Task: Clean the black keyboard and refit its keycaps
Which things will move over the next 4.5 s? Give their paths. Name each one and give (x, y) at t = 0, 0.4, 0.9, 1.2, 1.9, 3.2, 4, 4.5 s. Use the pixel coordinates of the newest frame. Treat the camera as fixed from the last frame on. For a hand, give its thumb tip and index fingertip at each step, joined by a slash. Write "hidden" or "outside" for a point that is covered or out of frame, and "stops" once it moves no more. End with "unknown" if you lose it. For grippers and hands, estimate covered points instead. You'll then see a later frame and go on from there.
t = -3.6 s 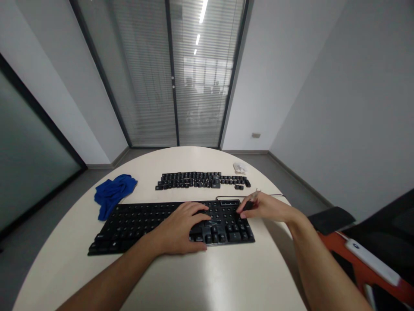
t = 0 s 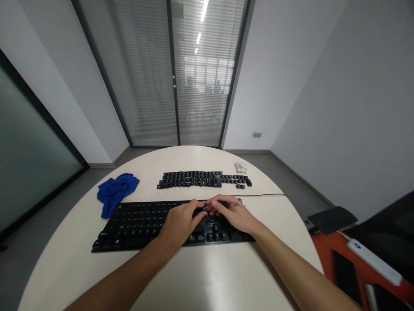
keycap puller: (223, 204) (224, 203) (228, 207) (224, 211) (233, 205) (262, 190) stops
small black keycap: (205, 208) (205, 207) (204, 207) (203, 208) (215, 201) (250, 189) stops
left hand: (202, 212)/(203, 207) (204, 210)/(204, 208) (204, 210)/(203, 206) (205, 212)/(201, 206) (206, 214)/(205, 206) (207, 220)/(210, 216) stops
right hand: (211, 202)/(207, 205) (212, 201)/(207, 202) (213, 203)/(209, 206) (210, 210)/(203, 207) (218, 202)/(215, 202) (254, 189)/(255, 190) (251, 189)/(253, 189) (251, 188)/(253, 190)

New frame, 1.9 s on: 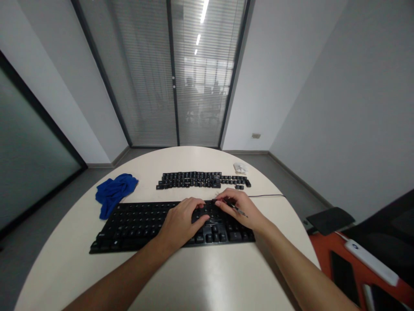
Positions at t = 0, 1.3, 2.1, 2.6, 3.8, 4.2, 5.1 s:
keycap puller: (232, 206) (261, 191) (259, 191) (260, 191) (257, 190) (256, 189) (259, 191)
small black keycap: (214, 202) (249, 190) (247, 189) stops
left hand: (205, 215)/(204, 207) (206, 221)/(209, 217) stops
right hand: (217, 203)/(215, 203) (253, 190)/(254, 191) (250, 189)/(251, 190) (250, 189)/(252, 191) (243, 189)/(251, 192) (241, 188)/(251, 193) (249, 189)/(255, 193)

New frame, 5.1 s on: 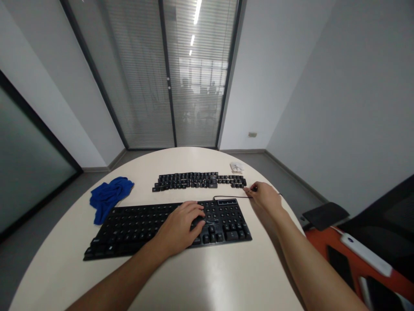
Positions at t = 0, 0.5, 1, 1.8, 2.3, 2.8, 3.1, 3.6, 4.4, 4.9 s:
black keyboard: (169, 228) (169, 228) (169, 228) (172, 227) (210, 230) (236, 227) (243, 226) stops
keycap puller: (256, 189) (258, 188) (258, 186) (210, 218) (250, 220) (240, 200) (193, 204) (195, 207) (197, 213) (196, 223)
left hand: (202, 221)/(205, 217) (203, 221)/(206, 217) (202, 221)/(205, 218) (173, 202)/(178, 193) (176, 209)/(180, 205) (171, 248)/(187, 212) (182, 234)/(189, 203) (196, 215)/(197, 211) (183, 225)/(189, 212) (179, 238)/(185, 224)
right hand: (246, 188)/(252, 192) (248, 187)/(253, 190) (248, 186)/(254, 189) (199, 229)/(199, 217) (242, 225)/(236, 216) (228, 186)/(220, 199) (189, 182)/(190, 201) (179, 215)/(177, 215) (192, 225)/(190, 219) (190, 229)/(188, 233)

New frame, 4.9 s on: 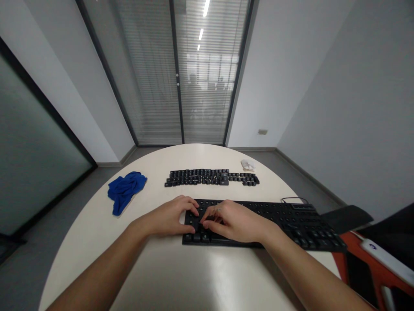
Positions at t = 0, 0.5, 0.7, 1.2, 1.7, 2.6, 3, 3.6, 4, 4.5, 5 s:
keycap puller: (211, 219) (210, 212) (214, 208) (216, 205) (221, 203) (221, 206) (220, 203) stops
small black keycap: (204, 224) (204, 223) (205, 222) (205, 217) (204, 208) (204, 208) (199, 198) (199, 197) (199, 196) (199, 195) (183, 189)
left hand: (193, 232)/(198, 219) (195, 232)/(199, 220) (199, 232)/(201, 223) (203, 233)/(205, 224) (203, 213)/(205, 208) (204, 207)/(208, 207) (200, 196)/(202, 196) (199, 197)/(201, 192) (199, 196)/(201, 191) (199, 197)/(201, 191) (187, 191)/(186, 187)
right hand: (205, 224)/(203, 228) (204, 220)/(202, 223) (206, 215)/(204, 219) (207, 212)/(204, 214) (210, 209)/(204, 207) (210, 215)/(205, 212) (211, 213)/(206, 210) (211, 210)/(206, 207) stops

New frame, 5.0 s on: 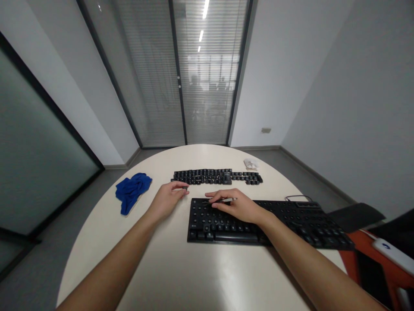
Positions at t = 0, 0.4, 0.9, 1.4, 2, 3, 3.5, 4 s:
keycap puller: (223, 200) (223, 201) (223, 200) (222, 201) (211, 211) (209, 213) (216, 219) (219, 221)
small black keycap: (186, 188) (175, 189) stops
left hand: (190, 190)/(189, 187) (176, 191)/(177, 188) (178, 191)/(178, 190) (176, 190)/(177, 188) (193, 224)/(197, 214) (191, 237)/(196, 216) stops
right hand: (214, 207)/(209, 205) (214, 206)/(209, 204) (213, 203)/(208, 202) (211, 199)/(210, 202) (202, 211)/(208, 212) (206, 213)/(208, 222) (216, 222)/(206, 222) (219, 231)/(207, 224)

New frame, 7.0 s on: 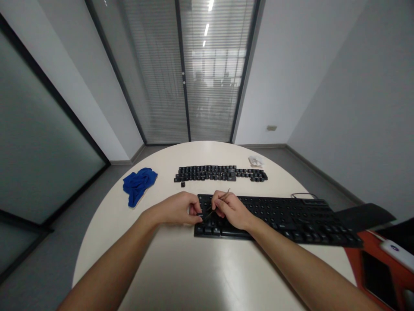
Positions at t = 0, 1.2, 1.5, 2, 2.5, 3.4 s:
keycap puller: (217, 206) (216, 199) (216, 199) (216, 201) (225, 197) (226, 196)
wide black keycap: (200, 216) (174, 180) stops
left hand: (199, 220)/(199, 217) (171, 183)/(170, 181) (171, 187)/(171, 184) (174, 187)/(173, 183) stops
right hand: (213, 199)/(214, 211) (219, 189)/(213, 198) (218, 190)/(212, 199) (217, 191)/(212, 200) (224, 189)/(220, 201) (224, 188)/(223, 200)

